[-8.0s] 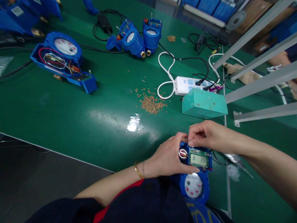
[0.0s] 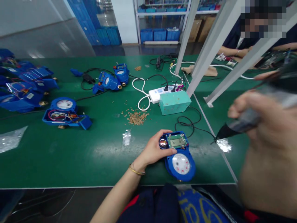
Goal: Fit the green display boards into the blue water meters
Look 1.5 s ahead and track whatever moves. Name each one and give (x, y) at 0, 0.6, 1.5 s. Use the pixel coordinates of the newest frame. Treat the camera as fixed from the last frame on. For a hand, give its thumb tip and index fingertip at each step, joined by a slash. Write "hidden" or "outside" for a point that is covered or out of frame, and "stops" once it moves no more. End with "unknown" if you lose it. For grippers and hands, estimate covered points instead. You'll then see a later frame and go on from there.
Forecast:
electric screwdriver: hidden (187, 127) (195, 130)
left hand: (179, 154)/(173, 134) (179, 146)/(173, 128) (174, 149)/(172, 124)

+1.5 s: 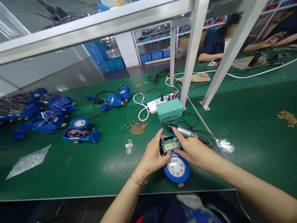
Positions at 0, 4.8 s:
blue water meter: (174, 160) (102, 112)
blue water meter: (78, 131) (97, 177)
green display board in blue holder: (95, 136) (118, 152)
left hand: (169, 152)/(165, 129) (90, 177)/(100, 171)

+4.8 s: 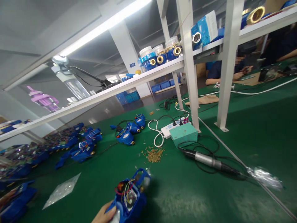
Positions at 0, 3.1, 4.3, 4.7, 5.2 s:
blue water meter: (124, 203) (195, 205) (191, 199) stops
green display board in blue holder: (141, 178) (181, 165) (180, 157) (183, 157) (183, 157)
left hand: (118, 203)/(125, 201) (176, 189)/(183, 189) (173, 165)/(169, 162) (181, 166)/(183, 173) (182, 169)/(184, 175)

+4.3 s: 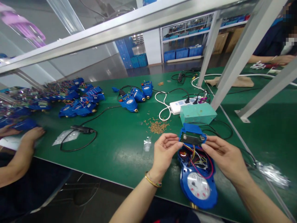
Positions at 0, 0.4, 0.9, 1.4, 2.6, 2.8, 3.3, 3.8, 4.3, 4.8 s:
green display board in blue holder: (193, 136) (195, 137) (197, 137) (198, 138) (199, 140) (199, 140) (200, 140) (200, 140) (201, 141) (201, 144)
left hand: (183, 143)/(176, 137) (191, 145)/(191, 152) (193, 149)/(192, 155) (190, 146)/(186, 150) (193, 148)/(190, 153) (192, 147)/(189, 154) (192, 147)/(189, 153) (194, 148)/(190, 152) (196, 153)/(192, 155) (196, 153)/(192, 157)
right hand: (201, 145)/(201, 140) (202, 148)/(202, 142) (202, 147)/(199, 144) (203, 148)/(201, 145) (203, 147)/(202, 143) (204, 148)/(203, 143) (205, 147)/(203, 143) (206, 147)/(204, 143) (207, 148)/(204, 145) (208, 149)/(203, 144)

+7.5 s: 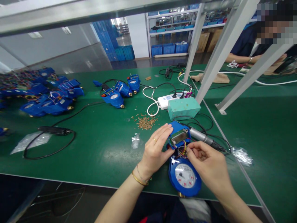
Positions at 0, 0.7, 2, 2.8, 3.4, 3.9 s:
green display board in blue holder: (179, 135) (179, 135) (179, 135) (177, 135) (176, 136) (179, 142)
left hand: (171, 144)/(175, 130) (171, 144)/(175, 130) (171, 145)/(175, 132) (173, 146)/(170, 127) (176, 148)/(169, 129) (179, 155)/(176, 136)
right hand: (187, 148)/(186, 151) (182, 144)/(183, 148) (183, 144)/(183, 148) (183, 144)/(184, 147) (182, 147)/(181, 148) (182, 149)/(180, 151)

